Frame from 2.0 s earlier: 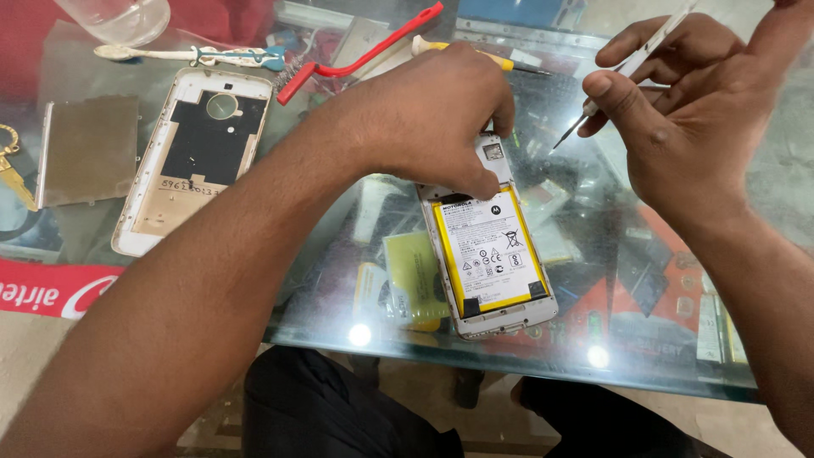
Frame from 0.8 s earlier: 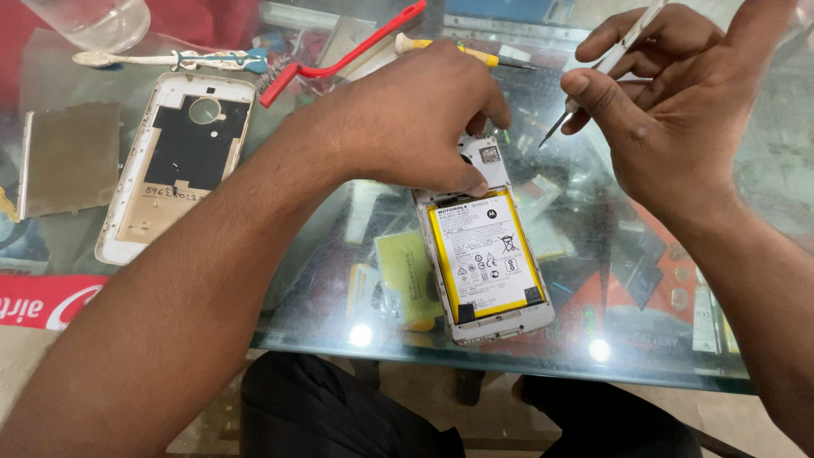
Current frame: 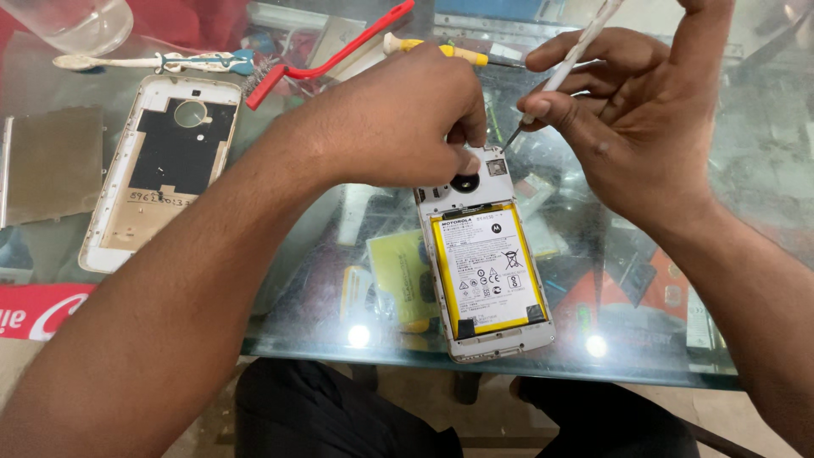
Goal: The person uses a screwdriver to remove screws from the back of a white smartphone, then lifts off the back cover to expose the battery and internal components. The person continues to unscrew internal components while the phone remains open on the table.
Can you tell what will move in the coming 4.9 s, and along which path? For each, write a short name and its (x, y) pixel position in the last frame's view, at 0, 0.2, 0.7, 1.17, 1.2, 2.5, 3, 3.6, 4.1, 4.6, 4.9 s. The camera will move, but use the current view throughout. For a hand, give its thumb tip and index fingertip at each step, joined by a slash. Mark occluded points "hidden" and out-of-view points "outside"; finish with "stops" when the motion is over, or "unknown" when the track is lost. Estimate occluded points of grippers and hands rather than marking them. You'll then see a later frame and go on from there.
opened white Motorola smartphone with yellow-edged battery: (482, 252) (482, 249) (495, 254) (497, 253) (497, 253) (511, 245) stops
white precision screwdriver with black cap: (566, 66) (570, 66) (587, 49) (621, 26) (622, 26) (520, 110) (507, 124) (510, 131) (491, 126) (514, 125) (563, 118)
left hand: (453, 161)/(461, 145) (445, 131)/(467, 130) (457, 113)/(477, 103) (481, 163)/(536, 164) (481, 161)/(535, 164) (484, 144)/(494, 142) (461, 171)/(480, 154) (483, 165)/(489, 156) (472, 152)/(484, 144) (478, 169)/(487, 160) (477, 183)/(514, 151)
right hand: (545, 94)/outside (554, 87)/outside (574, 79)/outside (605, 51)/outside (610, 53)/outside (492, 163)/(571, 56) (482, 187)/(565, 71) (490, 173)/(536, 74) (477, 174)/(543, 48) (486, 171)/(525, 46) (517, 156)/(537, 110)

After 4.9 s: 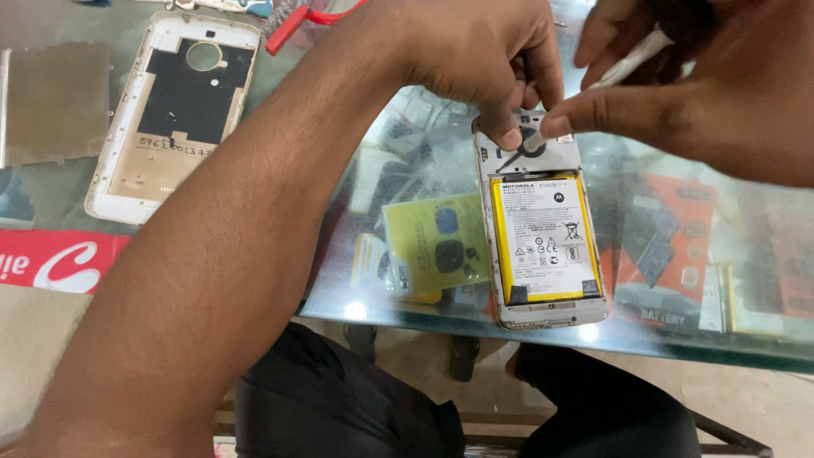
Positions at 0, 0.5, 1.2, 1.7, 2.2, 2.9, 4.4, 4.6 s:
white precision screwdriver with black cap: (608, 79) (529, 142) (533, 155) (534, 160) (526, 162) hidden (523, 161) (517, 162)
left hand: (503, 151)/(544, 118) (533, 162)/(537, 131) (523, 164)/(544, 129) (505, 160)/(534, 122) (510, 169)/(520, 128) (509, 169)/(518, 125) (502, 162)/(527, 124) (491, 158)/(507, 116)
right hand: (553, 120)/(578, 70) (562, 132)/(588, 115) (600, 139)/(615, 131) (589, 161)/(631, 138) (568, 159)/(575, 143) (552, 187)/(578, 156) (560, 179)/(608, 153) (560, 181)/(595, 162)

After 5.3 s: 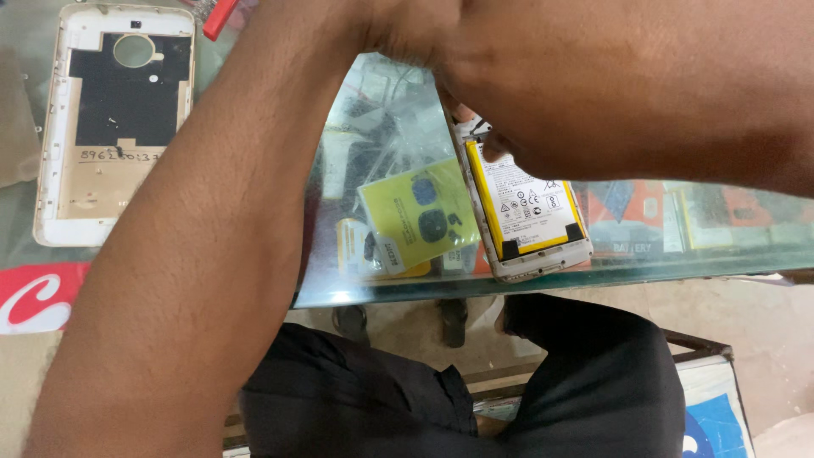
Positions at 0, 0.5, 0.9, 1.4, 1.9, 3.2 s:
white precision screwdriver with black cap: (480, 125) (481, 123) (482, 122) (483, 121) (480, 123) (581, 70)
left hand: (456, 127)/(476, 84) (473, 132)/(495, 88) (448, 121)/(469, 80) (454, 121)/(472, 83) (454, 130)/(472, 90) (461, 124)/(497, 72)
right hand: (521, 136)/(510, 120) (540, 100)/(520, 90) (535, 112)/(529, 115) (553, 119)/(578, 112) (544, 121)/(537, 108) (570, 102)/(558, 85)

